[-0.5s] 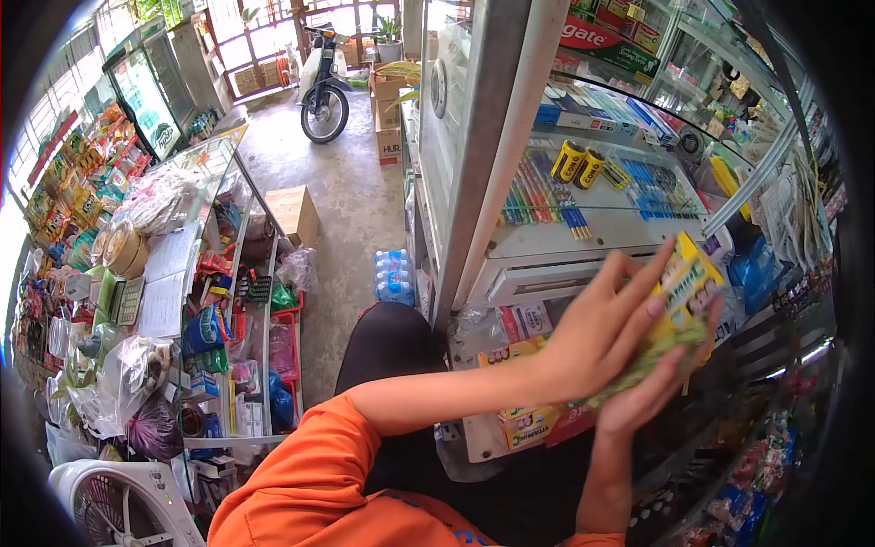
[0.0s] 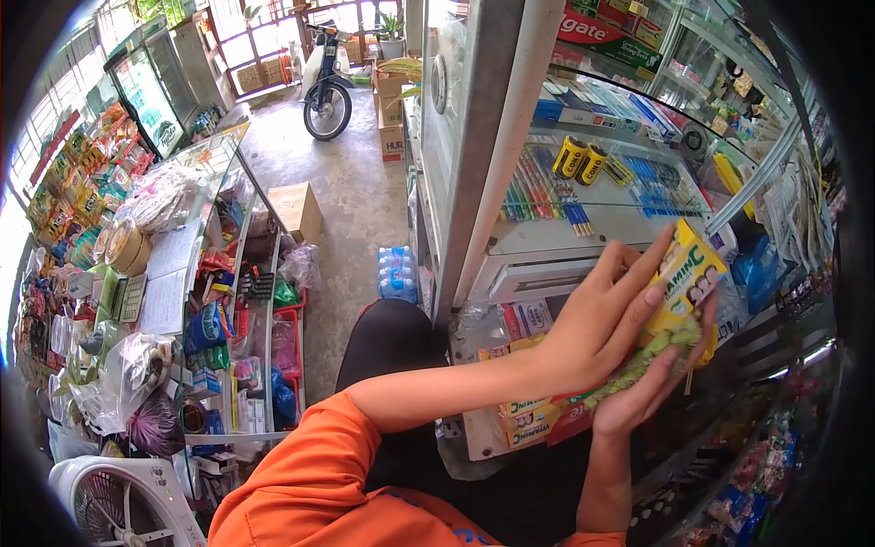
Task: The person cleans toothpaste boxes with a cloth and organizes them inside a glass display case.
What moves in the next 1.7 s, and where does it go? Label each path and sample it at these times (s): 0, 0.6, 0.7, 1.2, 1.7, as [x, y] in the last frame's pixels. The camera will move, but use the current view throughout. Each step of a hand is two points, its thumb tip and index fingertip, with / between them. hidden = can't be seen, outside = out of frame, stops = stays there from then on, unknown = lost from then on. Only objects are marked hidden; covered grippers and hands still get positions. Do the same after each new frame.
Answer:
yellow Vitamin C box: [680, 284] [661, 253] [666, 267] [652, 292] [640, 257]
green fuzzy cloth: [643, 361] [603, 368] [610, 369] [637, 365] [619, 363]
left hand: [654, 297]/[659, 227] [633, 253]/[636, 199] [639, 266]/[645, 215] [663, 341]/[642, 237] [660, 299]/[630, 229]
right hand: [685, 349]/[716, 292] [620, 356]/[654, 299] [631, 354]/[665, 300] [678, 358]/[706, 297] [639, 371]/[677, 299]

